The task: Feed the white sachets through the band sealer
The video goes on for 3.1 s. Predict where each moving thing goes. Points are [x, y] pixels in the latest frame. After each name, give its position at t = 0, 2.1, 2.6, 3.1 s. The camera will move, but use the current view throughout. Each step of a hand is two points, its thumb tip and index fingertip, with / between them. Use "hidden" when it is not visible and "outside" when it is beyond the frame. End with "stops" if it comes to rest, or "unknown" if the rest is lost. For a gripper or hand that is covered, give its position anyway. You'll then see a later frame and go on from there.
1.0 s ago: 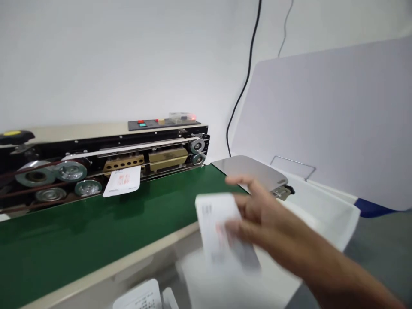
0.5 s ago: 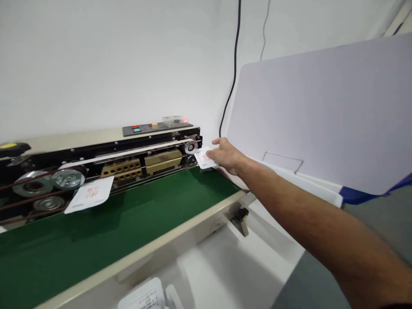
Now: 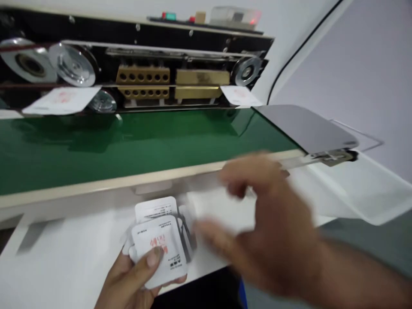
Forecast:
stack of white sachets: [158, 240] hidden hidden [157, 232]
white sachet with red print: [160, 251] [334, 85] [258, 94] [227, 96]
right hand: [201, 199]/[221, 173] [334, 76]/[343, 64] [259, 88]/[259, 83] [159, 264]/[179, 211]

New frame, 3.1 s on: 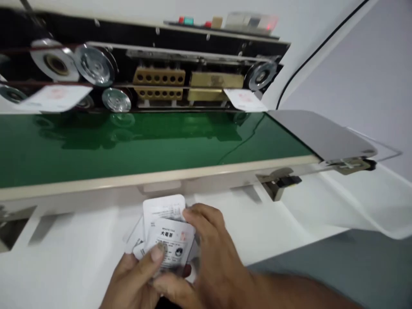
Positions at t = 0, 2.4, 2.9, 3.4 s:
white sachet with red print: [171, 245] hidden [308, 103] [261, 97]
right hand: [169, 267]/[191, 214] [221, 244]/[205, 202] [303, 102]/[303, 102] [265, 96]/[279, 85]

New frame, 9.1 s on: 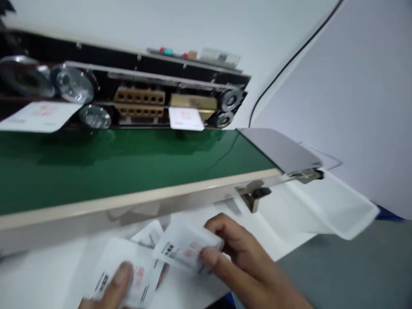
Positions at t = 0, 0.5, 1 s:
white sachet with red print: [188, 245] [273, 122] [232, 118]
right hand: [206, 246]/[206, 244] [281, 128]/[292, 116] [242, 120]/[263, 99]

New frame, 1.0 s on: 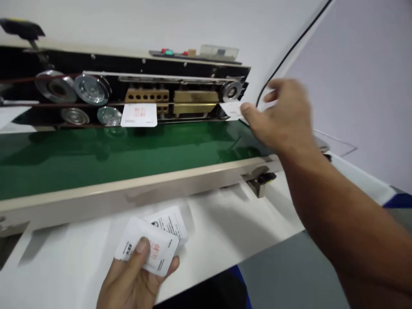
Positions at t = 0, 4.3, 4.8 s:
right hand: [242, 110]/[262, 89] [225, 230]/[223, 228] [202, 238]/[204, 227]

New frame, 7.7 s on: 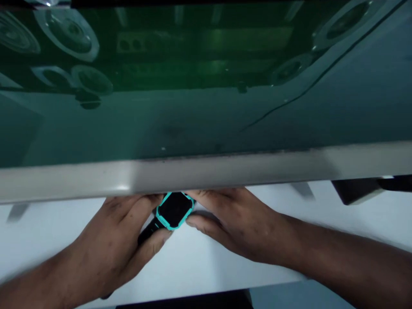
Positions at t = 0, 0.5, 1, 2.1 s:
teal watch with black strap: [174, 209] [171, 220] [170, 223] [175, 195]
right hand: [190, 213]/[179, 200] [188, 211]/[176, 201] [185, 207]/[176, 206] [194, 207]/[193, 186]

